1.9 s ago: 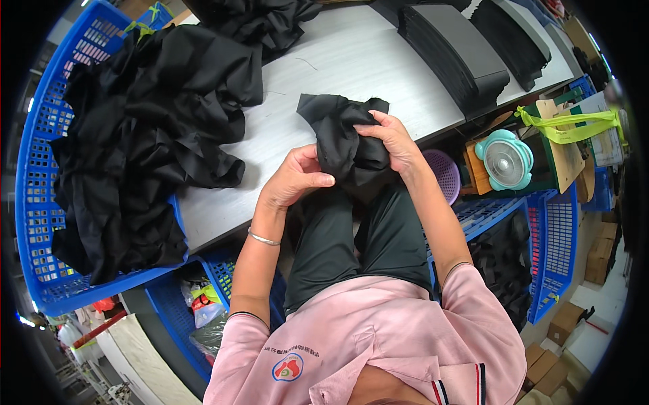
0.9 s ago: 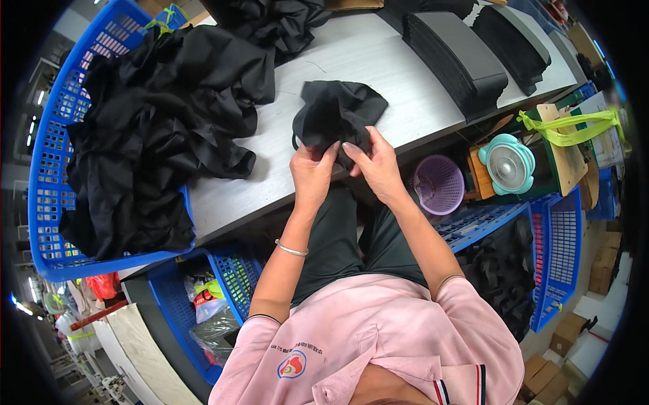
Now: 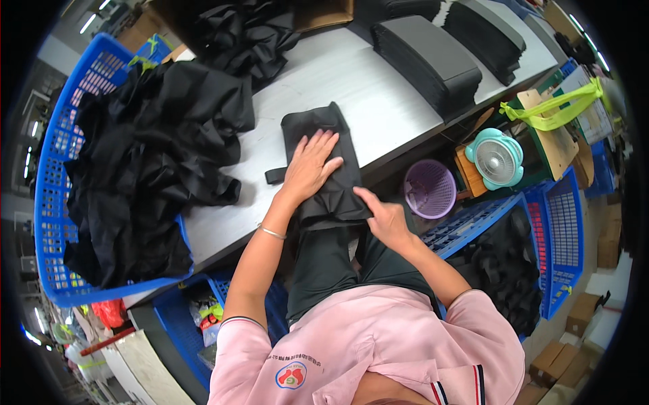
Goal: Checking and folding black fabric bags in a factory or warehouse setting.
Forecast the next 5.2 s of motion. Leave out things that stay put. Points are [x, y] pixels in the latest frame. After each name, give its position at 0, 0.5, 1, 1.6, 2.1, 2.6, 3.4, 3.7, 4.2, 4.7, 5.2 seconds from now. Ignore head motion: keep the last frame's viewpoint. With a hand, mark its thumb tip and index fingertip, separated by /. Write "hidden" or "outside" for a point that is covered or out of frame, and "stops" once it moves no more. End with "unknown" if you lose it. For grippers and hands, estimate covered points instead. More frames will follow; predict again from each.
black fabric bag with loop: [322, 167] [296, 139] [291, 141] [291, 141] [291, 141] [298, 134] [333, 144] [335, 162] [362, 164] [361, 170] [349, 169]
dark grey stiffener panel: [434, 46] [425, 43] [380, 104] [357, 210] [360, 219] [348, 204] [371, 224] [370, 225] [368, 227] hidden hidden
left hand: [340, 165]/[333, 135] [319, 141]/[303, 107] [354, 185]/[367, 166] [375, 222]/[385, 207] [295, 193]/[288, 186] [299, 186]/[313, 146] [337, 217]/[359, 185] [356, 234]/[389, 211] [354, 237]/[332, 201] [357, 229]/[354, 203] [349, 235]/[344, 205]
right hand: [373, 212]/[360, 188] [432, 65]/[439, 57] [398, 157]/[404, 156] [396, 253]/[398, 248] [385, 252]/[380, 227] [374, 228]/[368, 202] [379, 231]/[379, 207] [361, 213]/[363, 208] [374, 173]/[365, 164] [384, 183]/[370, 175] [368, 180]/[356, 178]

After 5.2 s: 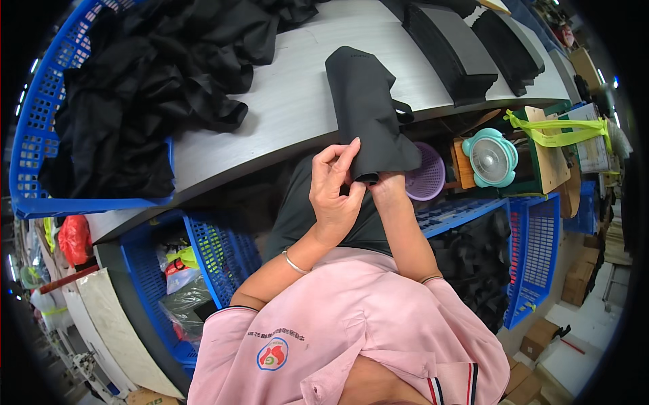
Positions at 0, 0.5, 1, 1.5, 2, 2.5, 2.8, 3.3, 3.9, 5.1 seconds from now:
black fabric bag with loop: [367, 113] [357, 92] [363, 96] [353, 100] [329, 126] [346, 177] [343, 184] [339, 181] [328, 175] [343, 185]
dark grey stiffener panel: hidden hidden hidden hidden hidden [350, 131] [345, 141] [329, 146] [318, 129] [340, 140]
left hand: [352, 180]/[358, 143] [308, 154]/[306, 133] [331, 158]/[340, 154] [330, 164]/[313, 146] [295, 154]/[301, 145] [327, 183]/[322, 167] [317, 179]/[323, 168] [319, 183]/[323, 168] [317, 183]/[312, 171] [331, 191]/[327, 175]
right hand: [379, 132]/[367, 128] [365, 126]/[358, 113] [335, 145]/[334, 134] [338, 159]/[336, 155] [338, 190]/[342, 189] [376, 167]/[369, 168] [369, 176]/[364, 169] [363, 176]/[364, 177] [369, 178]/[382, 165] [365, 188]/[364, 185]

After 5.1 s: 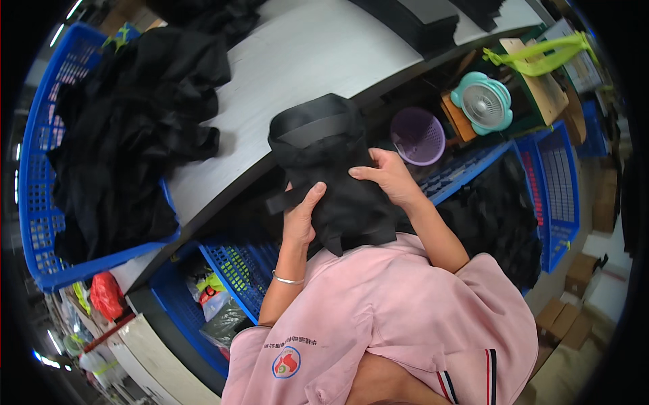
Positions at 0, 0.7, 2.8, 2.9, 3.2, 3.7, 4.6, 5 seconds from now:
black fabric bag with loop: [330, 174] [445, 172] [483, 311] [480, 310] [484, 304] hidden hidden hidden
dark grey stiffener panel: [314, 132] [467, 152] hidden hidden hidden hidden hidden hidden
black fabric bag with loop: hidden hidden hidden hidden hidden hidden [185, 131] [207, 126]
left hand: [320, 184]/[314, 169] [327, 178]/[315, 157] [315, 188]/[314, 179] [316, 189]/[315, 179] [322, 190]/[321, 181] [333, 198]/[333, 188] [187, 146]/[175, 148] [246, 163]/[245, 151]
right hand: [353, 171]/[353, 168] [457, 197]/[456, 196] [479, 311]/[492, 320] [465, 321]/[457, 344] [476, 305]/[461, 315] [470, 314]/[467, 324] [317, 163]/[305, 155] [271, 172]/[259, 163]

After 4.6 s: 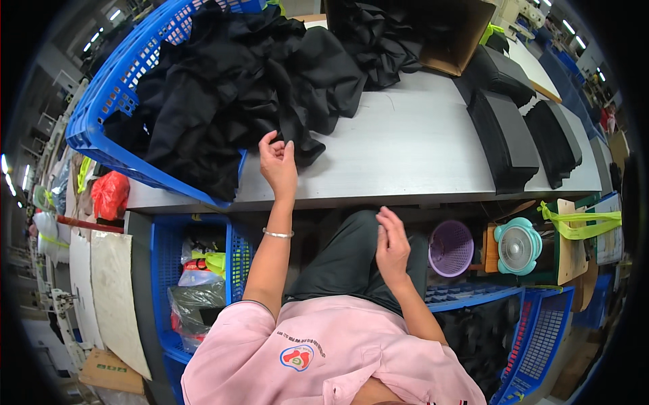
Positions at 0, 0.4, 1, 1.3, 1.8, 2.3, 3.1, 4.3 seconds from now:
black fabric bag with loop: [299, 130] [330, 144] [376, 185] [397, 184] [437, 244] [452, 251] [419, 131] [443, 116]
left hand: [292, 142]/[281, 135] [343, 195]/[351, 186] [381, 253]/[398, 248] [397, 266]/[405, 260] [400, 294]/[405, 291] [428, 263]/[431, 264] [407, 83]/[409, 87] [423, 101]/[426, 105]
right hand: [384, 228]/[381, 216] [350, 213]/[348, 200] [387, 257]/[378, 237] [409, 207]/[404, 188] [454, 205]/[452, 193] [459, 211]/[459, 206] [436, 193]/[434, 191] [474, 107]/[460, 107]

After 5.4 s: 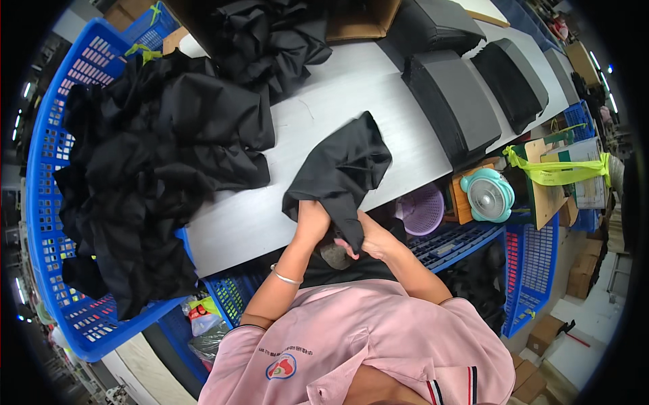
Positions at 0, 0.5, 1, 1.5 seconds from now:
black fabric bag with loop: [340, 174] [302, 263] [329, 294] [336, 257]
left hand: [329, 195]/[329, 179] [308, 224]/[305, 200] [357, 280]/[360, 265] [334, 265]/[348, 230]
right hand: [334, 237]/[336, 232] [354, 258]/[352, 252] [359, 266]/[360, 261] [397, 213]/[386, 210]

